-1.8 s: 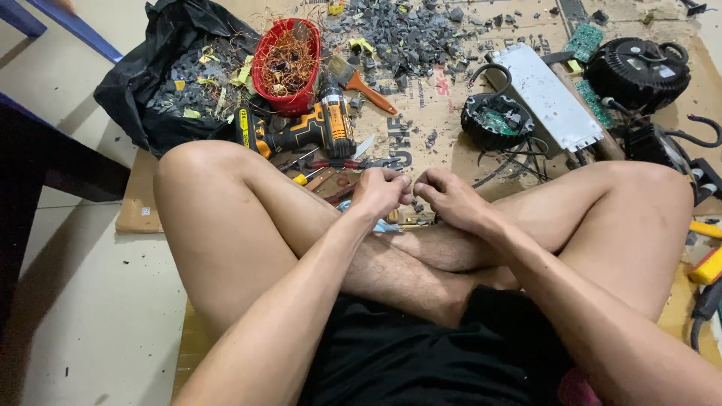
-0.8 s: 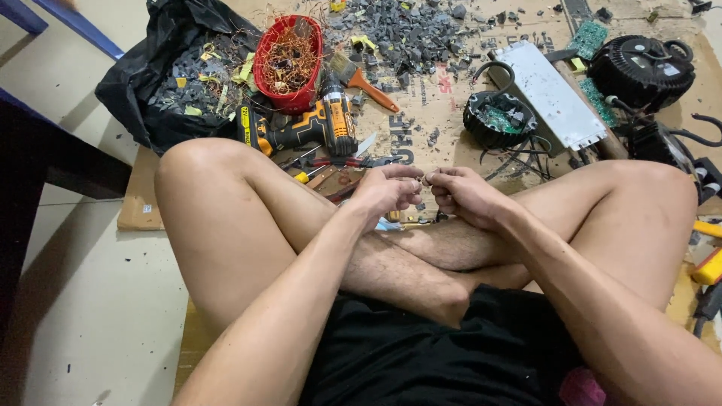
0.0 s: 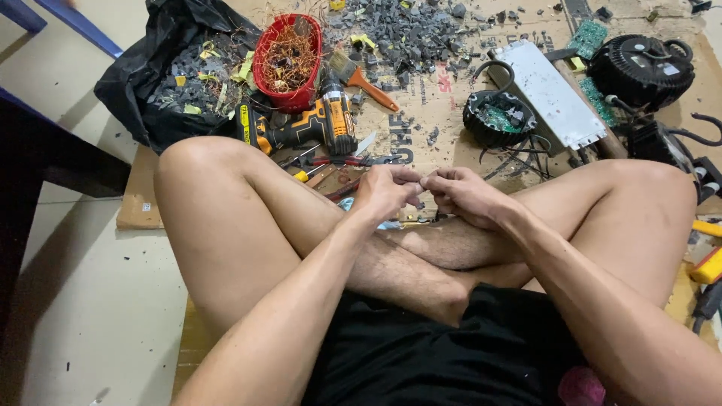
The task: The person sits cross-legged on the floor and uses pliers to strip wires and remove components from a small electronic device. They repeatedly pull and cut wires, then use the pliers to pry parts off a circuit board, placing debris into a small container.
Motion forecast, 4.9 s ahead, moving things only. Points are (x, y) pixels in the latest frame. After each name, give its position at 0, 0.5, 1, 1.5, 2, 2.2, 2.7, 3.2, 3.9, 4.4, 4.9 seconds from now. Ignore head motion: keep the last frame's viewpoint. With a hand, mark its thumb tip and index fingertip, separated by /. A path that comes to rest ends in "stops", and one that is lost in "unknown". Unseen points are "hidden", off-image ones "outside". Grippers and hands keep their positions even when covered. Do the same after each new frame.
left hand: (415, 192)/(419, 180) (416, 186)/(418, 182) (420, 179)/(417, 176) (409, 177)/(413, 169) (422, 186)/(424, 179) (417, 174)/(417, 173) (403, 175)/(395, 159) (412, 184)/(417, 178) (414, 183)/(414, 179) (415, 182)/(410, 190) (419, 183)/(417, 186)
right hand: (422, 184)/(429, 190) (428, 188)/(433, 190) (426, 185)/(433, 182) (437, 173)/(444, 172) (428, 182)/(440, 182) (428, 180)/(441, 182) (431, 177)/(437, 179) (430, 176)/(431, 187) (427, 173)/(427, 192) (423, 176)/(426, 193) (431, 174)/(437, 181)

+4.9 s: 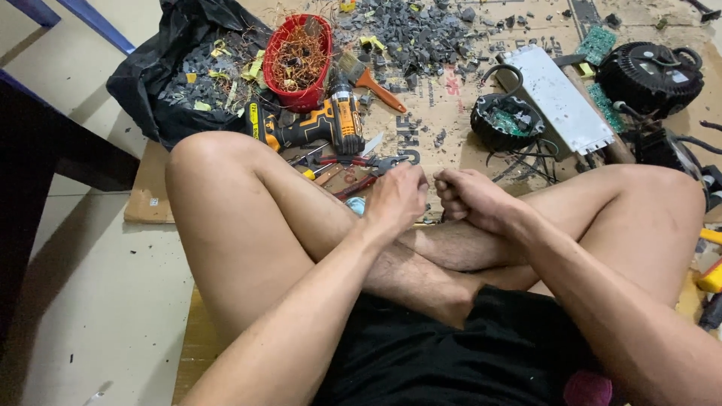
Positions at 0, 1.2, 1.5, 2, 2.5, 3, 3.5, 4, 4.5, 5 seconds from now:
left hand: (424, 187)/(422, 190) (418, 185)/(422, 186) (422, 188)/(424, 190) (415, 180)/(415, 178) (425, 194)/(428, 197) (423, 186)/(417, 200) (398, 162)/(402, 172) (382, 134)/(378, 131) (446, 202)/(441, 196) (316, 61)/(332, 70)
right hand: (437, 178)/(443, 185) (451, 162)/(462, 175) (469, 145)/(443, 169) (426, 188)/(430, 204) (442, 178)/(444, 187) (443, 163)/(450, 183) (448, 174)/(458, 177) (449, 180)/(471, 175) (440, 196)/(451, 189) (451, 185)/(442, 180)

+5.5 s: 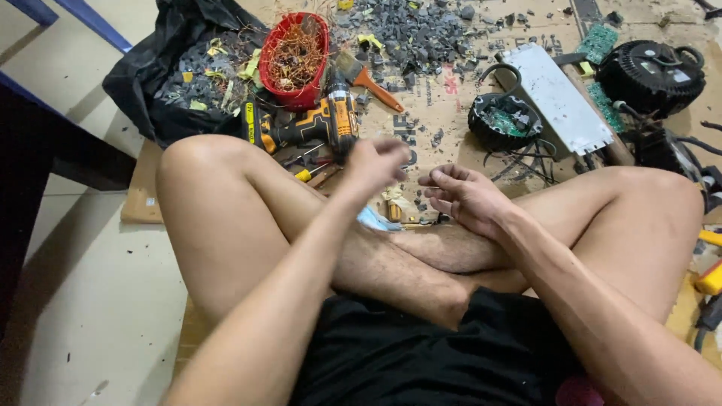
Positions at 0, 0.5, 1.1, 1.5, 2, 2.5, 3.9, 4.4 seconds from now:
left hand: (406, 154)/(404, 148) (419, 192)/(431, 183) (416, 187)/(423, 177) (420, 186)/(418, 180) (421, 188)/(429, 188) (429, 184)/(423, 177) (410, 179)/(416, 172) (424, 181)/(422, 180)
right hand: (433, 171)/(435, 170) (428, 181)/(432, 174) (429, 179)/(428, 176) (425, 183)/(428, 181) (430, 184)/(427, 186) (435, 182)/(431, 179) (440, 180)/(439, 179) (441, 176)/(439, 177)

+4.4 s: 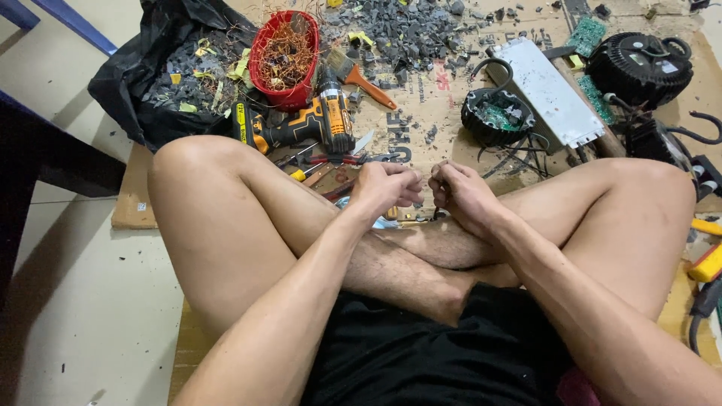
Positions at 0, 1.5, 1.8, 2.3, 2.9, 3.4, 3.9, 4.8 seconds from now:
small copper wire coil: (435, 180) (416, 180) (417, 181) (416, 187) (423, 182) (433, 174) (440, 176) (417, 181)
left hand: (418, 179)/(416, 178) (411, 187)/(417, 181) (411, 184)/(415, 180) (408, 195)/(411, 193) (413, 201)/(411, 204) (416, 200)/(410, 204) (422, 189)/(415, 197) (413, 185)/(411, 182)
right hand: (434, 174)/(433, 174) (425, 180)/(426, 189) (423, 178)/(426, 189) (422, 187)/(423, 191) (425, 180)/(428, 190) (431, 170)/(430, 182) (445, 164)/(443, 169) (429, 178)/(430, 169)

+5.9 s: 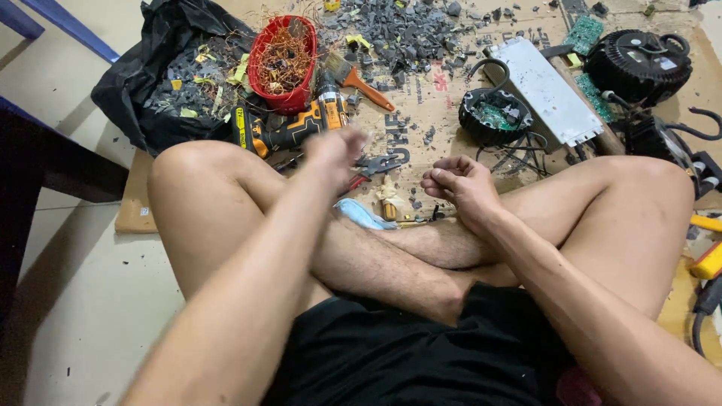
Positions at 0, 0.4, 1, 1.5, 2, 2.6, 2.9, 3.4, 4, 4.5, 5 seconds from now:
round black housing with green circuit board: (494, 116) (494, 116) (494, 116) (500, 120) (441, 165) (436, 164) (435, 165) (449, 157) stops
red and black handled pliers: (363, 171) (363, 171) (363, 171) (363, 171) (363, 171) (363, 171) (363, 171) (363, 171) (363, 171) (384, 167) (389, 165)
left hand: (358, 127)/(353, 130) (289, 90)/(296, 74) (416, 186)/(414, 183) (308, 72)/(311, 83) (401, 157)/(396, 155) (429, 200)/(422, 209) (391, 180)/(384, 189) (392, 203)/(385, 197) (351, 173)/(338, 159) (356, 177)/(350, 166) (370, 181)/(364, 175)
right hand: (436, 170)/(439, 164) (440, 169)/(439, 164) (431, 161)/(426, 163) (504, 127)/(491, 137) (464, 163)/(469, 151) (453, 150)/(463, 151) (456, 153)/(463, 154) (479, 148)/(486, 146) (479, 152)/(487, 145) (453, 149)/(474, 115) (439, 164)/(473, 124)

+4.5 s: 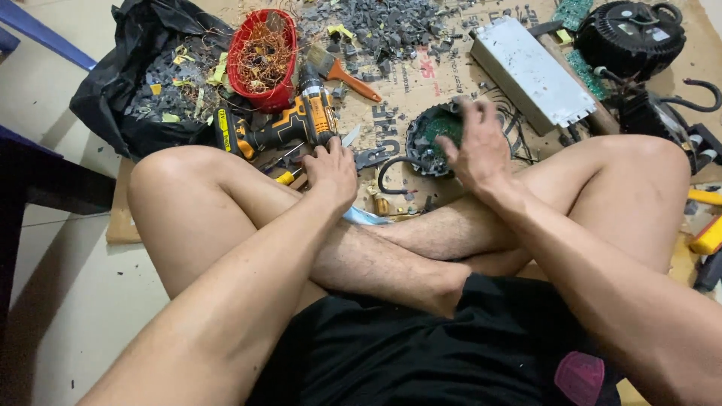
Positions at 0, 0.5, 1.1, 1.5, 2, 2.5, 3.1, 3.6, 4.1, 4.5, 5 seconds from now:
round black housing with green circuit board: (441, 140) (437, 139) (437, 137) (435, 140) (435, 143) (433, 136) (430, 138) (432, 142) (437, 157) stops
red and black handled pliers: (362, 159) (366, 156) (371, 152) (391, 137) (407, 143) (402, 178) (425, 160) (411, 168) (420, 150) (413, 163) (433, 163)
left hand: (345, 168)/(338, 156) (358, 171)/(352, 166) (378, 149)/(368, 149) (396, 168)/(371, 149) (384, 162)/(377, 144) (395, 184)/(389, 190) (407, 178)/(409, 186) (415, 193)/(411, 199) (405, 185)/(389, 192) (402, 181)/(398, 192) (421, 182)/(432, 190)
right hand: (440, 133)/(459, 96) (426, 150)/(459, 105) (457, 129)/(456, 100) (455, 132)/(461, 119) (458, 127)/(464, 132) (453, 128)/(454, 105) (449, 122)/(447, 110) (429, 137)/(461, 118) (436, 114)/(447, 133) stops

